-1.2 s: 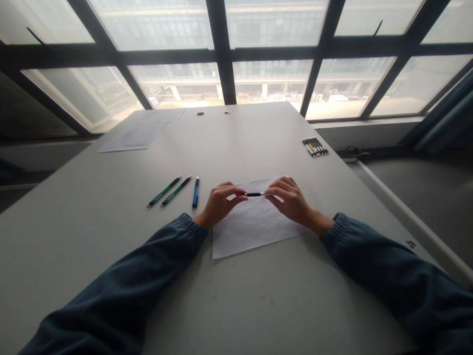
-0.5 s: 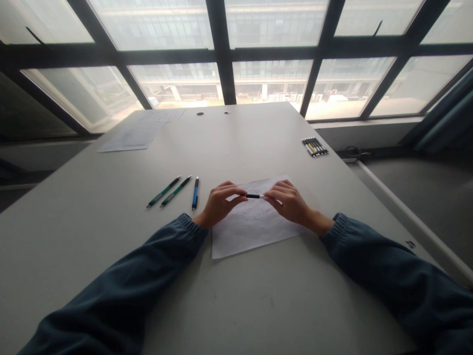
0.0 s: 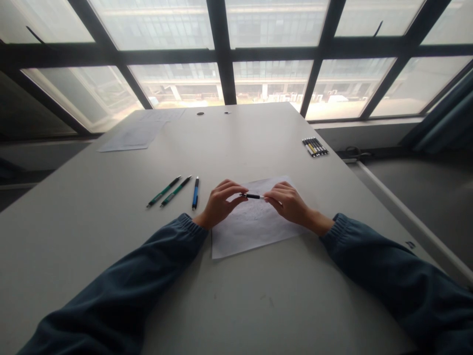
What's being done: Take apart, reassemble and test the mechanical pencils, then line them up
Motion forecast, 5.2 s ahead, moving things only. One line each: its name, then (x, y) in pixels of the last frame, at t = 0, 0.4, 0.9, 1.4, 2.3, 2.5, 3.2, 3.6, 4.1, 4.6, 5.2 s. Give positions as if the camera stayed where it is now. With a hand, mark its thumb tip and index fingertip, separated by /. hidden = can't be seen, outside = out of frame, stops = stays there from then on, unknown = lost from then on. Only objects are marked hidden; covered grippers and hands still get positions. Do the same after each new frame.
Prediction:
white mechanical pencil with black grip: (262, 197) (264, 196) (266, 191) (268, 189) (264, 192) (264, 192) (265, 194) stops
left hand: (248, 199)/(249, 193) (246, 195)/(245, 185) (243, 197)/(232, 197) (246, 190)/(244, 188) (249, 194)/(247, 189) (249, 194)/(247, 190) (250, 196)/(248, 191) (250, 196)/(249, 193) (249, 196)/(247, 192) (249, 197)/(248, 190) (243, 189)/(237, 206)

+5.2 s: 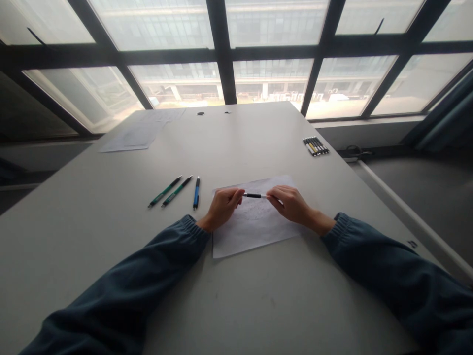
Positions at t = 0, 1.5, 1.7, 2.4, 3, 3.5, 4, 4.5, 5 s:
white mechanical pencil with black grip: (264, 197) (264, 198) (264, 197) (265, 195) (265, 190) (283, 186) (285, 190) (285, 179) (288, 184)
left hand: (244, 190)/(238, 207) (246, 193)/(239, 206) (247, 194)/(241, 203) (249, 197)/(247, 193) (247, 194)/(245, 192) (242, 189)/(246, 196) (245, 194)/(249, 193) (252, 207)/(256, 201) (254, 213)/(261, 203)
right hand: (268, 198)/(268, 201) (267, 199)/(267, 202) (268, 198)/(267, 201) (266, 200)/(269, 196) (269, 194)/(272, 189) (291, 169)/(291, 175) (298, 166)/(297, 182) (301, 163)/(281, 174) (271, 187)/(275, 189)

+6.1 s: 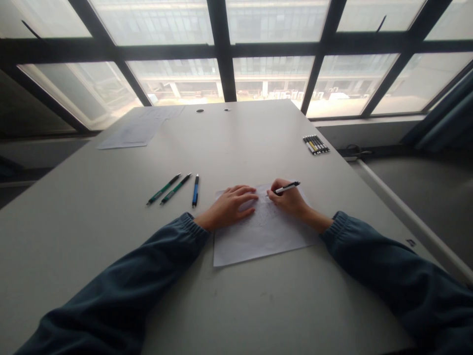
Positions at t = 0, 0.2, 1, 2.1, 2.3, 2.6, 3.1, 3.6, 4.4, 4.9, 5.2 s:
white mechanical pencil with black grip: (284, 188) (284, 189) (278, 191) (264, 183) (264, 182) (263, 182) (258, 182) (259, 182) (307, 150) (305, 146) (305, 145)
left hand: (254, 210)/(260, 201) (254, 210)/(260, 201) (251, 197)/(253, 187) (245, 189)/(245, 188) (244, 188)/(243, 187) (245, 189)/(243, 187) (240, 185)/(239, 184) (240, 185)/(239, 182) (234, 185)/(239, 181) stops
right hand: (268, 192)/(274, 195) (268, 192)/(273, 196) (271, 191)/(271, 191) (286, 171)/(274, 180) (288, 170)/(276, 178) (281, 176)/(278, 177) (276, 181)/(274, 181) (278, 184)/(276, 187) (317, 159)/(317, 161) (312, 156)/(312, 157) (312, 156)/(312, 157)

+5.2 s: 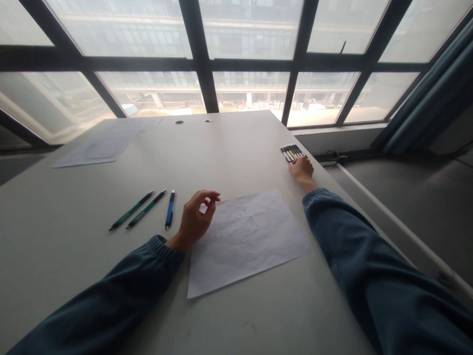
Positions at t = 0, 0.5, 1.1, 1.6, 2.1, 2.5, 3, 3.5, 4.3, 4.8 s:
left hand: (213, 202)/(219, 197) (213, 203)/(219, 201) (213, 203)/(220, 202) (214, 205)/(221, 204) (215, 205)/(222, 206) (216, 208)/(224, 208) (217, 210)/(226, 210) (219, 215)/(228, 214) (189, 193)/(191, 195) (158, 191)/(158, 191)
right hand: (292, 164)/(293, 165) (294, 164)/(293, 165) (294, 164)/(293, 165) (292, 164)/(294, 165) (293, 165)/(293, 165) (293, 165)/(292, 166) (254, 197)/(248, 198) (247, 214)/(244, 217) (243, 211)/(243, 215) (244, 211)/(243, 215)

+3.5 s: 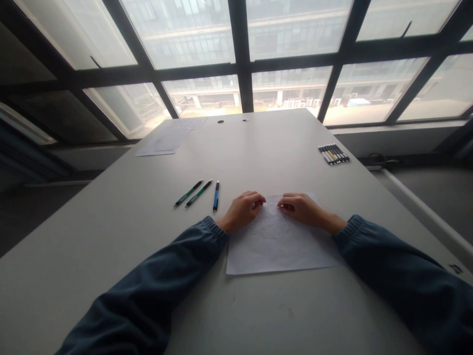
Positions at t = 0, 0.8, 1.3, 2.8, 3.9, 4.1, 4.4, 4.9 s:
blue mechanical pencil: (216, 196) (216, 196) (216, 196) (273, 190) (279, 188) stops
left hand: (258, 204)/(265, 205) (233, 183)/(234, 184) (208, 178)/(208, 179) (257, 189)/(250, 190) (258, 191)/(258, 189) stops
right hand: (283, 208)/(280, 210) (281, 203)/(280, 208) (281, 203)/(280, 208) (293, 194)/(290, 193) (299, 188)/(299, 187) stops

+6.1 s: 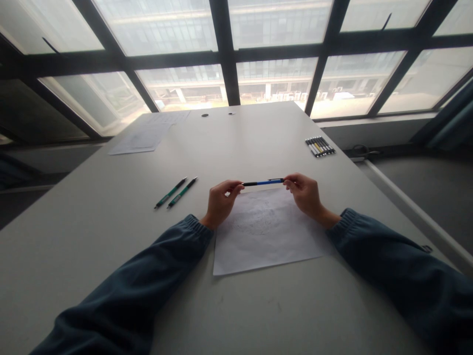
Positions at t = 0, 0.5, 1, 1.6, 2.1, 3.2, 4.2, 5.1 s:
left hand: (244, 186)/(243, 185) (243, 187)/(242, 185) (243, 186)/(243, 187) (243, 186)/(243, 189) (242, 186)/(242, 191) (241, 185)/(242, 194) stops

